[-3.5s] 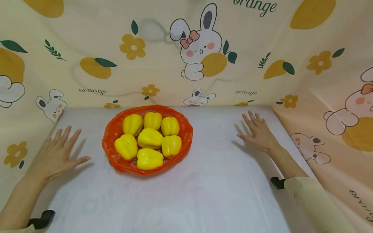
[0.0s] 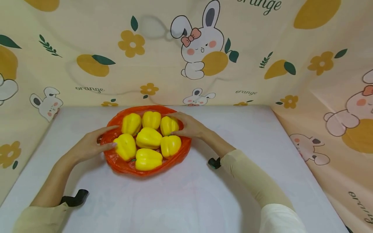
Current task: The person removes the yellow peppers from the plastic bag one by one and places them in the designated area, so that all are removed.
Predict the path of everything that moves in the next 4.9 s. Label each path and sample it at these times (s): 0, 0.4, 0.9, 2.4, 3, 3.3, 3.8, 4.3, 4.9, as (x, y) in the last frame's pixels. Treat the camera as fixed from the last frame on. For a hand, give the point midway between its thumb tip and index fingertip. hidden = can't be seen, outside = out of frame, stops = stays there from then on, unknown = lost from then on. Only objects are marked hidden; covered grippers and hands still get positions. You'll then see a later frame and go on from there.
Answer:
yellow bell pepper: (169, 126) (169, 125) (171, 121) (205, 108) (209, 109) stops
right hand: (171, 125) (171, 125) (174, 120) (209, 107) (213, 108) (214, 109) (216, 109) (216, 108) (219, 106)

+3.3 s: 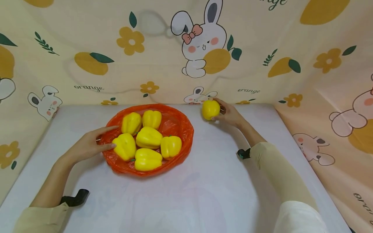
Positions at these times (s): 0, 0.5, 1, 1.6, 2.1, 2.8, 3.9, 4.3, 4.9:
right hand: (216, 108) (217, 108) (218, 107) (221, 105) (211, 110) (193, 121) (174, 142) (171, 146) (171, 143)

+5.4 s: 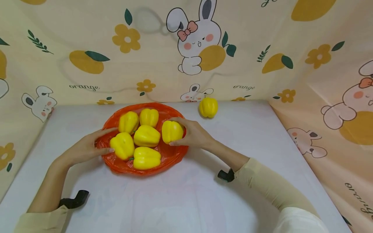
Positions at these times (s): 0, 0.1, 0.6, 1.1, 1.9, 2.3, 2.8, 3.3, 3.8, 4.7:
yellow bell pepper: (172, 132) (174, 130) (185, 120) (196, 111) (212, 103) (219, 100) (226, 102) (226, 106) stops
right hand: (173, 132) (175, 129) (185, 119) (198, 110) (214, 102) (222, 99) (231, 101) (229, 104) (228, 105) (229, 101)

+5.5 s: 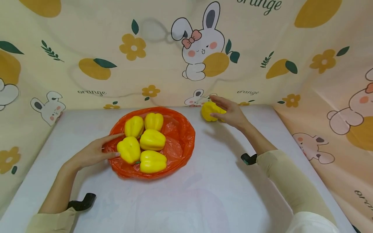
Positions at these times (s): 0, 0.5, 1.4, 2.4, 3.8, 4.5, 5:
yellow bell pepper: (154, 122) (154, 122) (154, 122) (154, 122) (156, 118) (171, 112) (186, 110)
right hand: (214, 105) (199, 110) (172, 115) (162, 121) (163, 116) (177, 109) (192, 108)

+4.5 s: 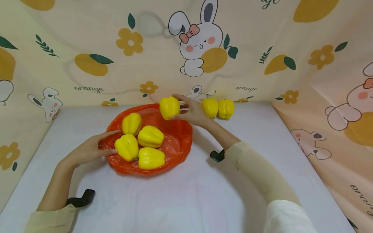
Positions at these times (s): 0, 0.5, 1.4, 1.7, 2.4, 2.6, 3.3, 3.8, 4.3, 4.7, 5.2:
yellow bell pepper: (170, 108) (185, 106) (213, 98) (222, 97) (238, 100) (241, 101) (243, 106) (241, 110) stops
right hand: (175, 106) (191, 104) (219, 96) (228, 96) (245, 99) (248, 99) (249, 104) (247, 108) (246, 108) (246, 109) (249, 105)

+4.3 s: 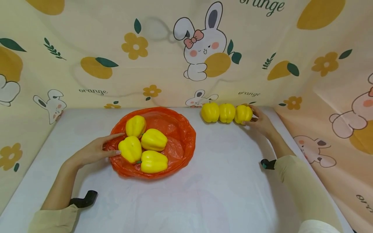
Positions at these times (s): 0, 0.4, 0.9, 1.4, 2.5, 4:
right hand: (249, 113) (249, 113) (252, 110) (246, 107) (205, 116) (161, 133)

